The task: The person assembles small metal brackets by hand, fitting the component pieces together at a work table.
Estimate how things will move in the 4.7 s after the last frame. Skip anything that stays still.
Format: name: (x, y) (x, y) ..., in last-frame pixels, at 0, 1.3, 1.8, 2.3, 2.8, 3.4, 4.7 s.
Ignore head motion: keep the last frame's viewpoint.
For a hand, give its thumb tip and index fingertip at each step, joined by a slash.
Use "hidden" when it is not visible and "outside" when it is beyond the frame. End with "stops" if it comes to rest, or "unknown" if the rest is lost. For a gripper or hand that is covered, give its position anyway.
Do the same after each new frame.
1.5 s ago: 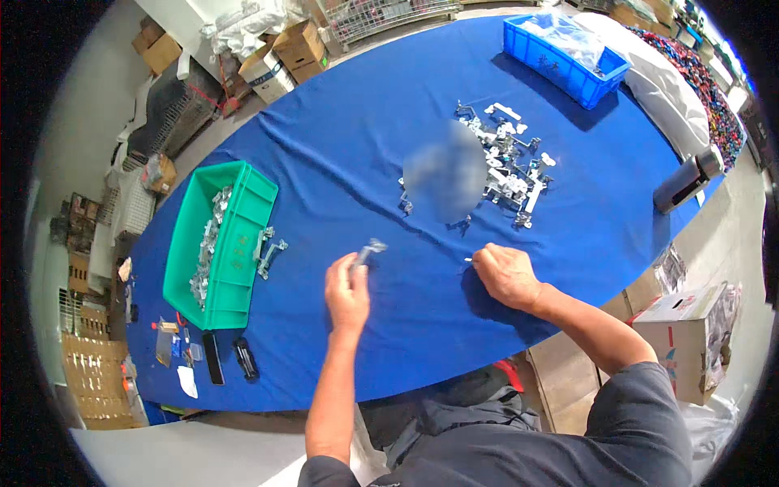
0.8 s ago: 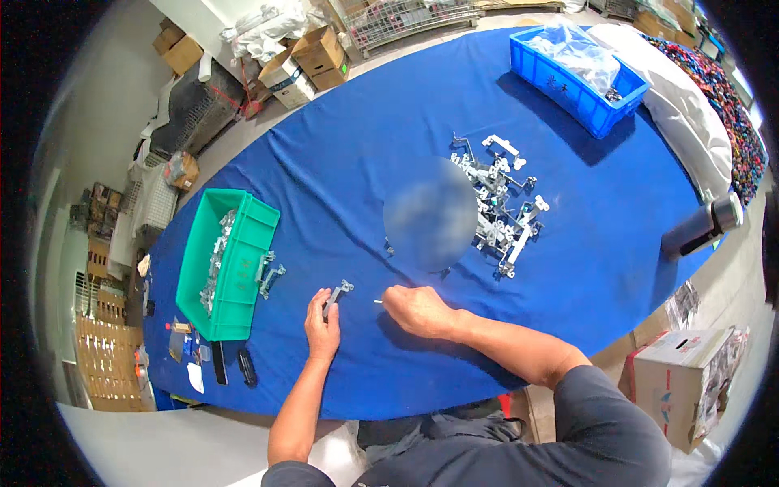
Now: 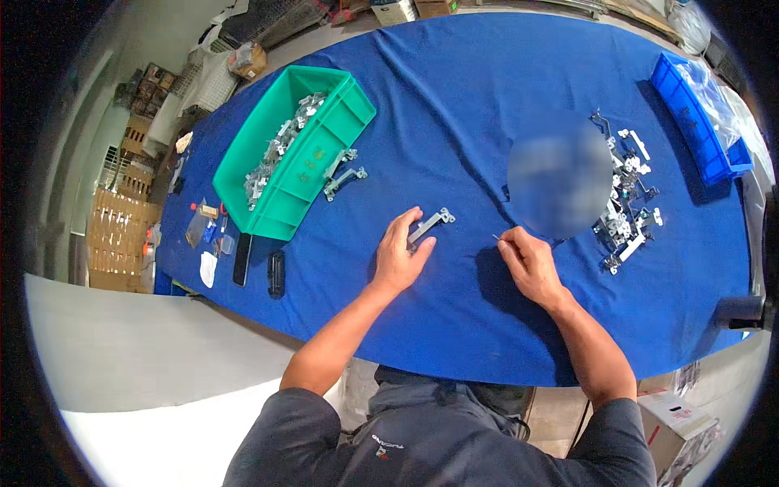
silver metal bracket: (428, 225) (349, 155) (354, 175) stops
silver metal bracket: hidden hidden hidden (481, 211) (489, 227) (468, 225) (471, 223)
thin metal pin: (497, 237) (501, 233) (505, 231) (509, 228) (513, 226) (502, 206) (504, 222)
left hand: (429, 238)/(417, 211) (358, 164)/(353, 158) (539, 192)/(529, 167) (475, 213)/(480, 199) (485, 223)/(483, 210) (466, 209)/(471, 202) (467, 213)/(474, 209)
right hand: (502, 244)/(504, 243) (505, 241)/(509, 241) (529, 238)/(529, 237) (517, 236)/(518, 234) (518, 233)/(519, 234) (507, 212)/(504, 217) (509, 229)/(510, 226)

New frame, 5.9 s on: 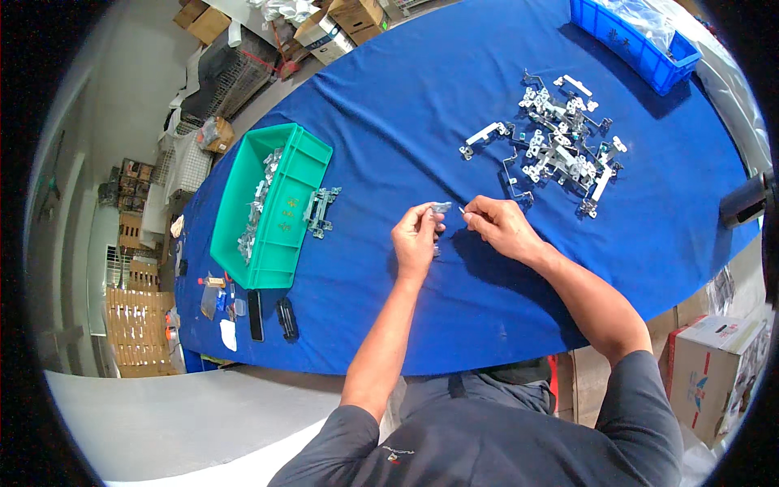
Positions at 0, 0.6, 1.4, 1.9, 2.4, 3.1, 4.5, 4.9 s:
silver metal bracket: (436, 222) (444, 222) (442, 223) (450, 225) (449, 224) (451, 224) (456, 228) (446, 222)
left hand: (435, 210)/(440, 204) (443, 217)/(442, 209) (442, 221)/(438, 215) (453, 225)/(449, 218) (451, 226)/(446, 217) (452, 226)/(448, 217) (459, 231)/(457, 223) (445, 224)/(442, 215)
right hand: (467, 215)/(468, 216) (467, 218)/(468, 217) (466, 220)/(464, 217) (469, 217)/(466, 213) (475, 201)/(474, 203) (470, 217)/(468, 218) (468, 206)/(463, 206) (466, 219)/(464, 218)

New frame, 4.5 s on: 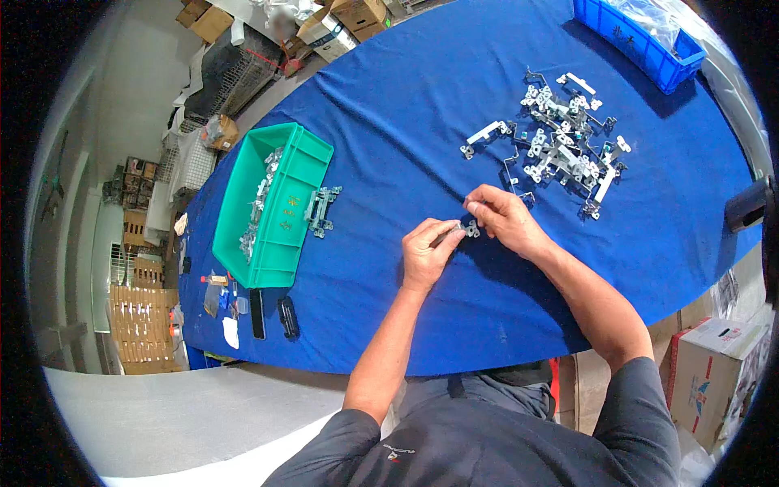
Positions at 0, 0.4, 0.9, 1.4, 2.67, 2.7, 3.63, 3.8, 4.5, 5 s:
silver metal bracket: (458, 229) (447, 223) (459, 229) (447, 222) (455, 226) (457, 226) (461, 228) (459, 228) (457, 227) (442, 221)
thin metal pin: (466, 206) (464, 218) (463, 222) (464, 217) (459, 217) (460, 219) (464, 222) (467, 207) (464, 216) (463, 217)
left hand: (460, 232)/(459, 224) (447, 224)/(443, 216) (462, 231)/(459, 223) (446, 223)/(444, 215) (457, 229)/(454, 220) (458, 229)/(455, 221) (461, 232)/(458, 223) (459, 230)/(456, 221) (457, 229)/(455, 219) (443, 221)/(441, 215)

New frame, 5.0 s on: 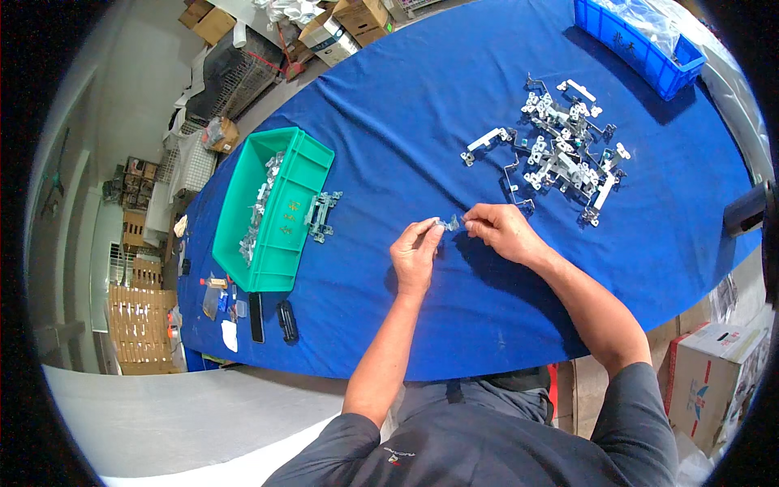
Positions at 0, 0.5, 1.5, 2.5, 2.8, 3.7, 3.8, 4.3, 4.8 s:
silver metal bracket: (442, 226) (457, 232) (458, 233) (460, 235) (447, 227) (450, 229) (454, 229) (449, 230) (456, 232)
left hand: (443, 227)/(441, 220) (457, 235)/(455, 225) (459, 237)/(457, 227) (461, 236)/(459, 228) (445, 227)/(443, 219) (450, 231)/(447, 222) (454, 231)/(451, 223) (448, 230)/(446, 222) (455, 234)/(453, 225)

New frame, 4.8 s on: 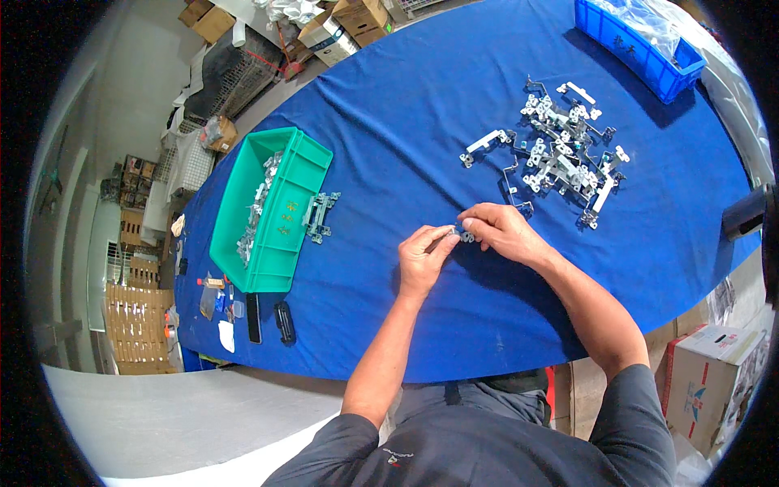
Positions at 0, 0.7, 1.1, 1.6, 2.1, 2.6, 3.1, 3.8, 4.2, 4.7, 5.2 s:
silver metal bracket: (455, 234) (453, 230) (457, 235) (429, 222) (437, 225) (440, 227) (450, 228) (445, 227) (455, 231) (444, 227) (449, 228)
left hand: (455, 235)/(452, 227) (452, 232)/(450, 224) (457, 238)/(454, 229) (424, 221)/(426, 217) (434, 226)/(433, 220) (438, 228)/(436, 221) (451, 231)/(448, 223) (444, 228)/(442, 220) (456, 234)/(452, 225) (442, 227)/(439, 220) (449, 230)/(446, 222)
right hand: (466, 223)/(462, 224) (468, 228)/(466, 223) (469, 220)/(466, 220) (471, 223)/(473, 213) (474, 226)/(479, 221) (464, 226)/(464, 224) stops

